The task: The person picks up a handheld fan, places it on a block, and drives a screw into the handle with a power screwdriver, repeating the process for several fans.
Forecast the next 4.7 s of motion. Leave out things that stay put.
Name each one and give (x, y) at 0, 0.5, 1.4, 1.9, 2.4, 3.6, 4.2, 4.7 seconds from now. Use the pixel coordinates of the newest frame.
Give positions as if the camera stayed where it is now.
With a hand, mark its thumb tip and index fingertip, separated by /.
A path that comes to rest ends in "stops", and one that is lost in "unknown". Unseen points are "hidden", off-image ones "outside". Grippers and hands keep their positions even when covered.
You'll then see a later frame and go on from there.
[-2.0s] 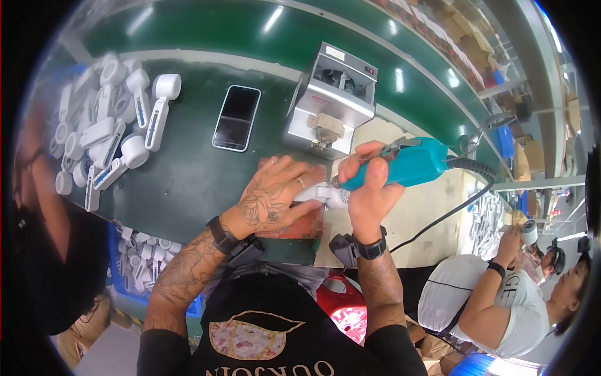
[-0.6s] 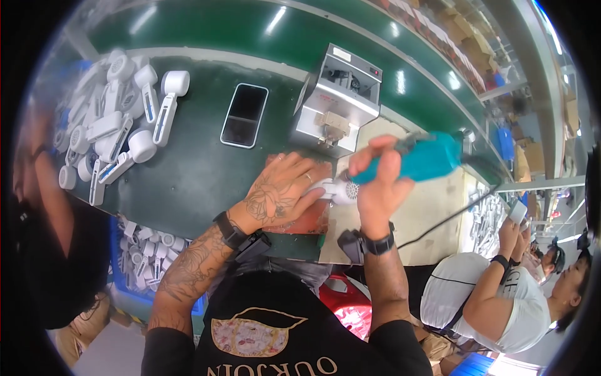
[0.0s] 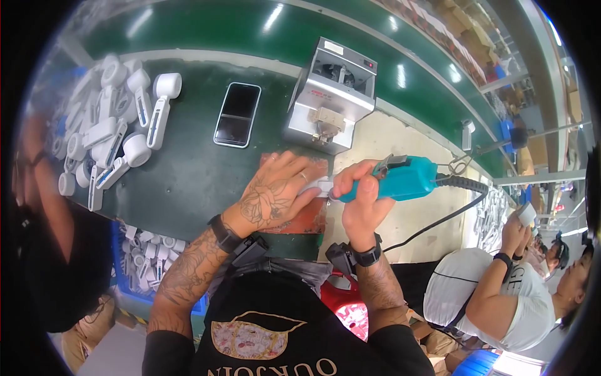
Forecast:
teal power screwdriver: (393, 180) (392, 190) (414, 189) (407, 156) (391, 165) (397, 176) (393, 157) (395, 232)
left hand: (313, 192)/(323, 169) (310, 202)/(321, 176) (196, 137)/(205, 134) (220, 91)/(223, 83) (211, 92)/(215, 89) (226, 97)/(225, 96) (220, 93)/(219, 95) (254, 100)/(251, 96)
right hand: (368, 180)/(355, 170) (370, 185)/(360, 175) (409, 178)/(399, 166) (393, 141)/(398, 135) (379, 152)/(383, 140) (372, 167)/(380, 151) (376, 147)/(382, 136) (370, 227)/(377, 203)

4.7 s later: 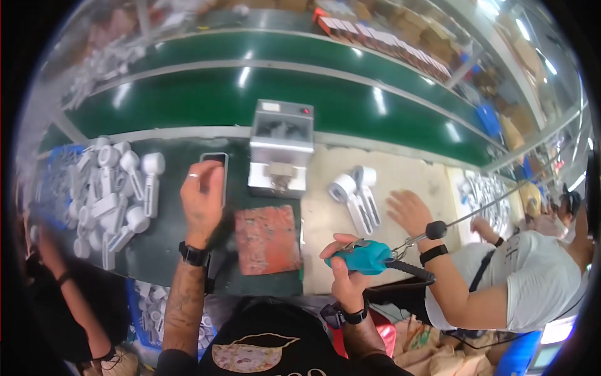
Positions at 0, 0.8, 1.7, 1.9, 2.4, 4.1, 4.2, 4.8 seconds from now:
teal power screwdriver: (362, 258) (390, 265) (369, 222) (338, 167) (319, 152) (313, 155) (319, 161) (343, 216)
white handheld fan: (351, 199) (354, 194) (292, 234) (291, 231) (285, 232) stops
left hand: (221, 171)/(219, 167) (347, 224)/(355, 202) (295, 242)/(294, 226) (294, 240)/(294, 219) (293, 244)/(293, 215) (289, 241)/(291, 216) (288, 240)/(290, 216) (291, 239)/(293, 220)
right hand: (334, 258)/(341, 235) (361, 265)/(369, 242) (366, 234)/(337, 197) (315, 171)/(308, 153) (295, 153)/(290, 153) (296, 159)/(293, 158) (299, 162)/(296, 162) (317, 222)/(313, 213)

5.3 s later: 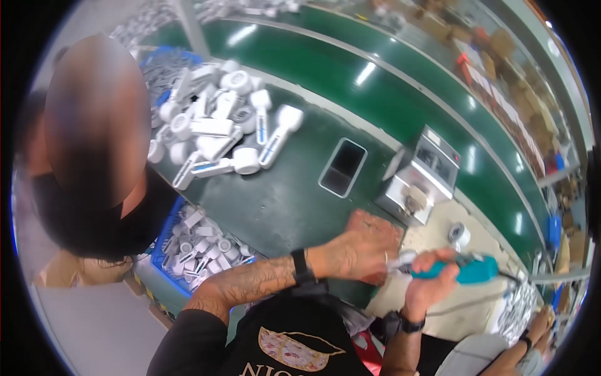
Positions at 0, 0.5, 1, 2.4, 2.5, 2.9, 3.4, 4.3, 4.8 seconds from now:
teal power screwdriver: (458, 271) (454, 303) (441, 328) (458, 196) (463, 215) (459, 236) (454, 232) (464, 252) (454, 257)
white handheld fan: (458, 238) (458, 238) (458, 238) (393, 246) stops
left hand: (382, 273)/(394, 256) (233, 118)/(220, 103) (459, 259)/(448, 248) (386, 255)/(398, 234) stops
right hand: (457, 271)/(443, 255) (443, 302)/(441, 284) (422, 323)/(433, 302) (447, 190)/(436, 186) (451, 206)/(438, 199) (448, 230)/(435, 218) (445, 224)/(429, 223) (455, 249)/(439, 232) (440, 253)/(428, 243)

